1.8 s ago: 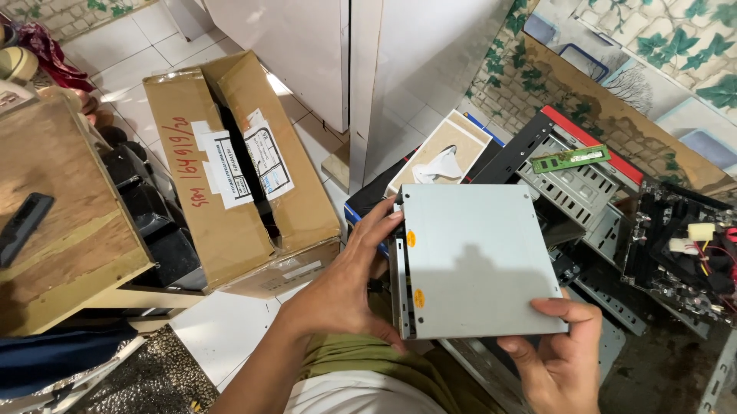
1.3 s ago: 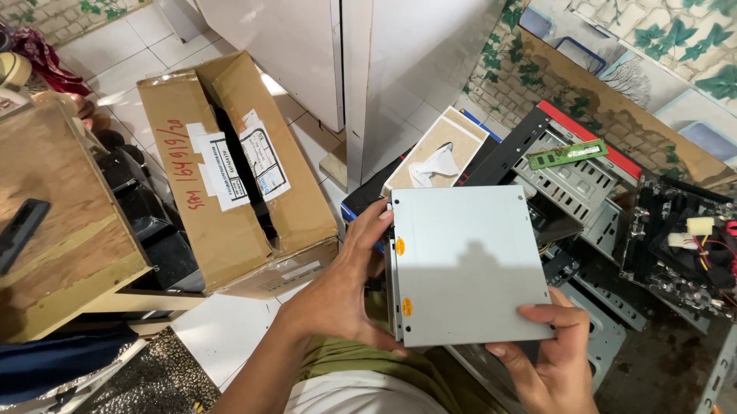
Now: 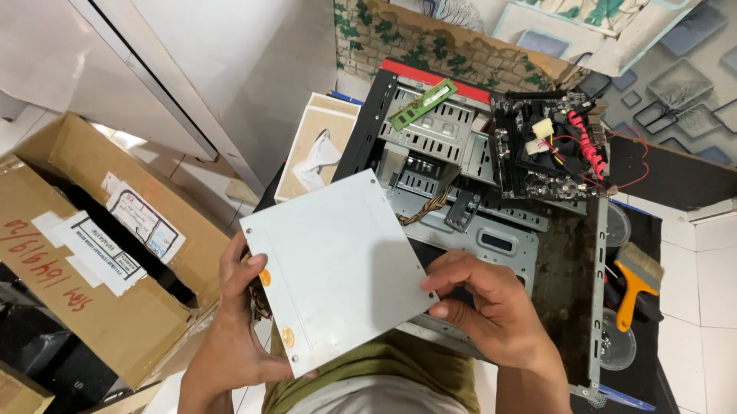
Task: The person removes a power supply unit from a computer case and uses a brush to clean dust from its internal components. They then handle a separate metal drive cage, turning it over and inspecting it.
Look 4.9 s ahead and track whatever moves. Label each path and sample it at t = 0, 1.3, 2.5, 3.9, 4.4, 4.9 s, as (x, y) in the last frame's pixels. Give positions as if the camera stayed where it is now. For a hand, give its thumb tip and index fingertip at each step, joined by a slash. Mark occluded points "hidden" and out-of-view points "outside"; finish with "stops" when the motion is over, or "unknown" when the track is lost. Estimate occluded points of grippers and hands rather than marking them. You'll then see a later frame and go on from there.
left hand: (312, 373)/(260, 258) (266, 262)/(283, 239) (268, 266)/(274, 240) (305, 328)/(281, 254) (299, 348)/(275, 255) (307, 377)/(259, 260)
right hand: (432, 304)/(428, 288) (442, 306)/(434, 291) (425, 313)/(424, 274) (412, 297)/(406, 265) (417, 305)/(407, 266) (389, 317)/(395, 282)

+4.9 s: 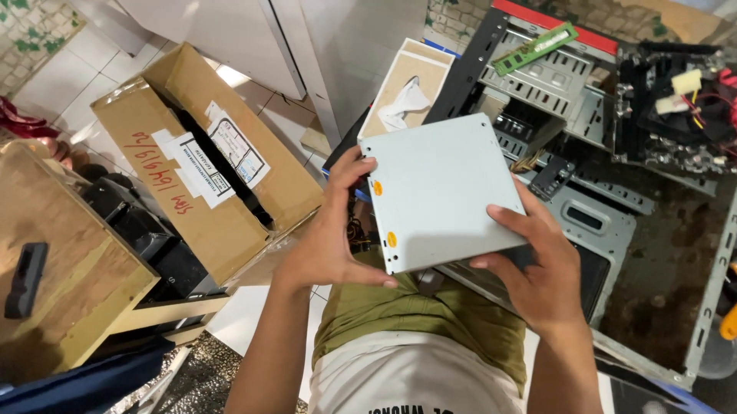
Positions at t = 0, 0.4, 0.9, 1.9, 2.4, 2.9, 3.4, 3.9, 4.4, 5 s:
gray metal power supply cover with orange stickers: (442, 191) (441, 193) (438, 193) (442, 197) (444, 197) (446, 197) (448, 194) (449, 194) (449, 194) (459, 193)
left hand: (396, 284)/(370, 163) (392, 282)/(371, 168) (395, 272)/(369, 169) (395, 270)/(374, 169) (397, 273)/(374, 168) (400, 272)/(376, 168) (394, 269)/(386, 178) (398, 282)/(389, 172) (414, 283)/(395, 173) (408, 290)/(401, 169)
right hand: (479, 251)/(497, 212) (474, 258)/(490, 218) (470, 254)/(491, 217) (505, 246)/(498, 217) (509, 248)/(502, 216) (505, 244)/(500, 220) (563, 230)/(527, 209) (531, 252)/(527, 222) (499, 261)/(519, 239) (492, 272)/(526, 236)

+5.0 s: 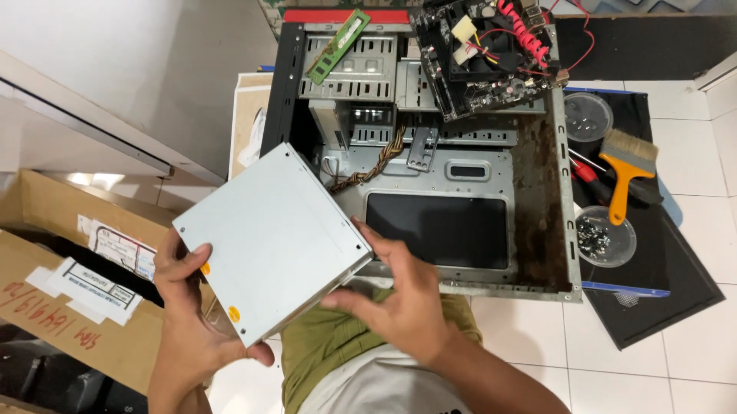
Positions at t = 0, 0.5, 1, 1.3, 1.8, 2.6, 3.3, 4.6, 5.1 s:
gray metal power supply cover with orange stickers: (272, 241) (274, 239) (273, 239) (274, 240) (273, 244) (289, 242) (277, 248) (209, 149) (183, 151)
left hand: (262, 360)/(200, 247) (260, 354)/(201, 246) (261, 353)/(201, 243) (265, 356)/(203, 246) (258, 362)/(208, 246) (283, 337)/(253, 200) (272, 357)/(235, 201) (159, 305)/(5, 98) outside/(68, 41)
right hand: (332, 304)/(363, 246) (309, 322)/(368, 236) (314, 311)/(364, 246) (311, 305)/(368, 249) (318, 299)/(368, 242) (326, 304)/(363, 248) (345, 289)/(360, 236) (314, 285)/(295, 235) (367, 68)/(234, 79)

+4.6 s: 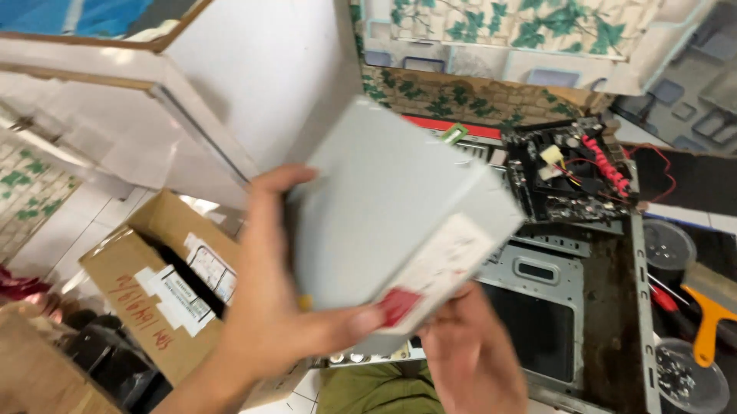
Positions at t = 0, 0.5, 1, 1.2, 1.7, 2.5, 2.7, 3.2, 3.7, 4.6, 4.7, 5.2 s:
gray metal power supply cover with orange stickers: (397, 221) (398, 222) (352, 212) (351, 231) (356, 272) (345, 283) (348, 280) (347, 279) (350, 278) (357, 283) (357, 284) (364, 282)
left hand: (374, 311)/(313, 176) (293, 206)/(337, 148) (270, 238)/(286, 224) (267, 281)/(286, 258) (286, 322)/(293, 295) (278, 334)/(278, 307) (282, 330)/(276, 303) (276, 327)/(277, 302) (281, 332)/(285, 300) (296, 341)/(304, 294) (297, 343)/(303, 295) (268, 352)/(295, 337)
right hand: (436, 331)/(419, 289) (525, 198)/(442, 190) (538, 251)/(427, 228) (448, 313)/(450, 247) (434, 344)/(436, 274) (425, 346)/(427, 347) (426, 346)/(432, 347) (424, 340)/(431, 339) (426, 349)/(427, 341) (441, 355)/(441, 349) (442, 353)/(443, 350) (457, 350)/(457, 332)

